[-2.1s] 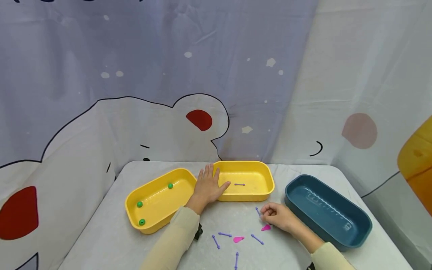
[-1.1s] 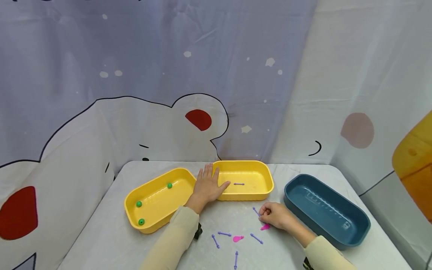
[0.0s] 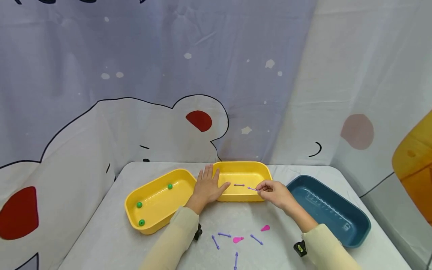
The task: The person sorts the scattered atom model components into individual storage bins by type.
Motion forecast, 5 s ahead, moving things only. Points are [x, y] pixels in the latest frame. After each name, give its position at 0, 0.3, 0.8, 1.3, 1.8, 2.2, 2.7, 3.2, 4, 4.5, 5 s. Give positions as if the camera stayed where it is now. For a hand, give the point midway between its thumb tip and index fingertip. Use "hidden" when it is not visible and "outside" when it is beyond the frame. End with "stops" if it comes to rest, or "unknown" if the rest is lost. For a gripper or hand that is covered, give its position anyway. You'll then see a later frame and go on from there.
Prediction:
purple bond stick: [252, 189] [251, 178] [248, 168] [249, 167] [242, 176] stops
right hand: [255, 191] [253, 179] [249, 170] [250, 167] [248, 171] [248, 184] [255, 200] [259, 216] [259, 237] [258, 244] [258, 243]

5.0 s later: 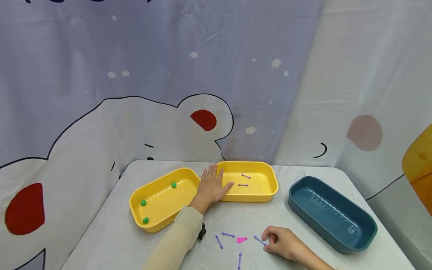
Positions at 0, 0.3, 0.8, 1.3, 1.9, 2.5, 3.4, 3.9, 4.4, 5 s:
purple bond stick: [260, 241] [260, 241] [263, 241] [264, 227] [261, 213] [259, 198] [256, 177] [254, 171] [256, 180] [256, 180]
right hand: [261, 243] [262, 242] [266, 240] [265, 226] [262, 212] [261, 197] [256, 177] [253, 170] [251, 165] [250, 177]

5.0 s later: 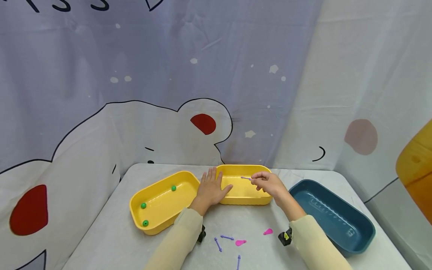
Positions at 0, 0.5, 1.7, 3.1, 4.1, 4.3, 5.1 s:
purple bond stick: [227, 237] [227, 237] [227, 237] [227, 237] [230, 233] [231, 229] [241, 209]
right hand: [249, 179] [244, 195] [231, 225] [229, 238] [231, 232] [232, 227] [240, 207]

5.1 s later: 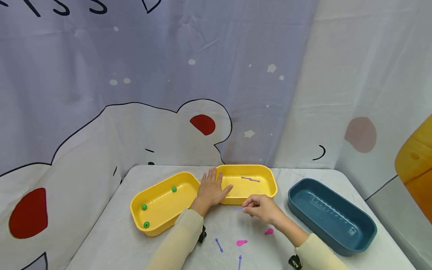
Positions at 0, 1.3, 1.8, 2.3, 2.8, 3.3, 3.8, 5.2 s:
purple bond stick: [242, 208] [246, 182] stops
right hand: [240, 207] [248, 181] [247, 177] [246, 175] [242, 186] [238, 198] [232, 214] [220, 246]

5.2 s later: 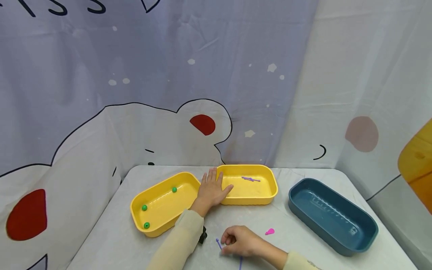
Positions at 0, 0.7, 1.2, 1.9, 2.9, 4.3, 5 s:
purple bond stick: [219, 245] [220, 244] [219, 244] [223, 235] [233, 211] [241, 179] [242, 174]
right hand: [220, 246] [221, 248] [222, 243] [225, 232] [235, 209] [243, 178] [243, 172]

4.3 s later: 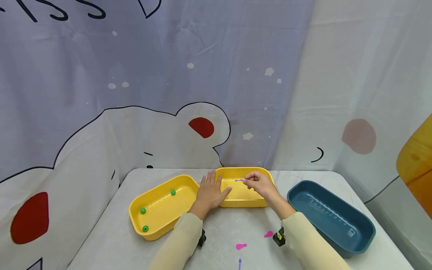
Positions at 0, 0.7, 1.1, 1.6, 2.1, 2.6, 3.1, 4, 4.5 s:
right hand: [242, 180] [242, 174] [241, 172] [240, 179] [239, 198] [239, 214] [238, 229] [237, 257] [237, 260]

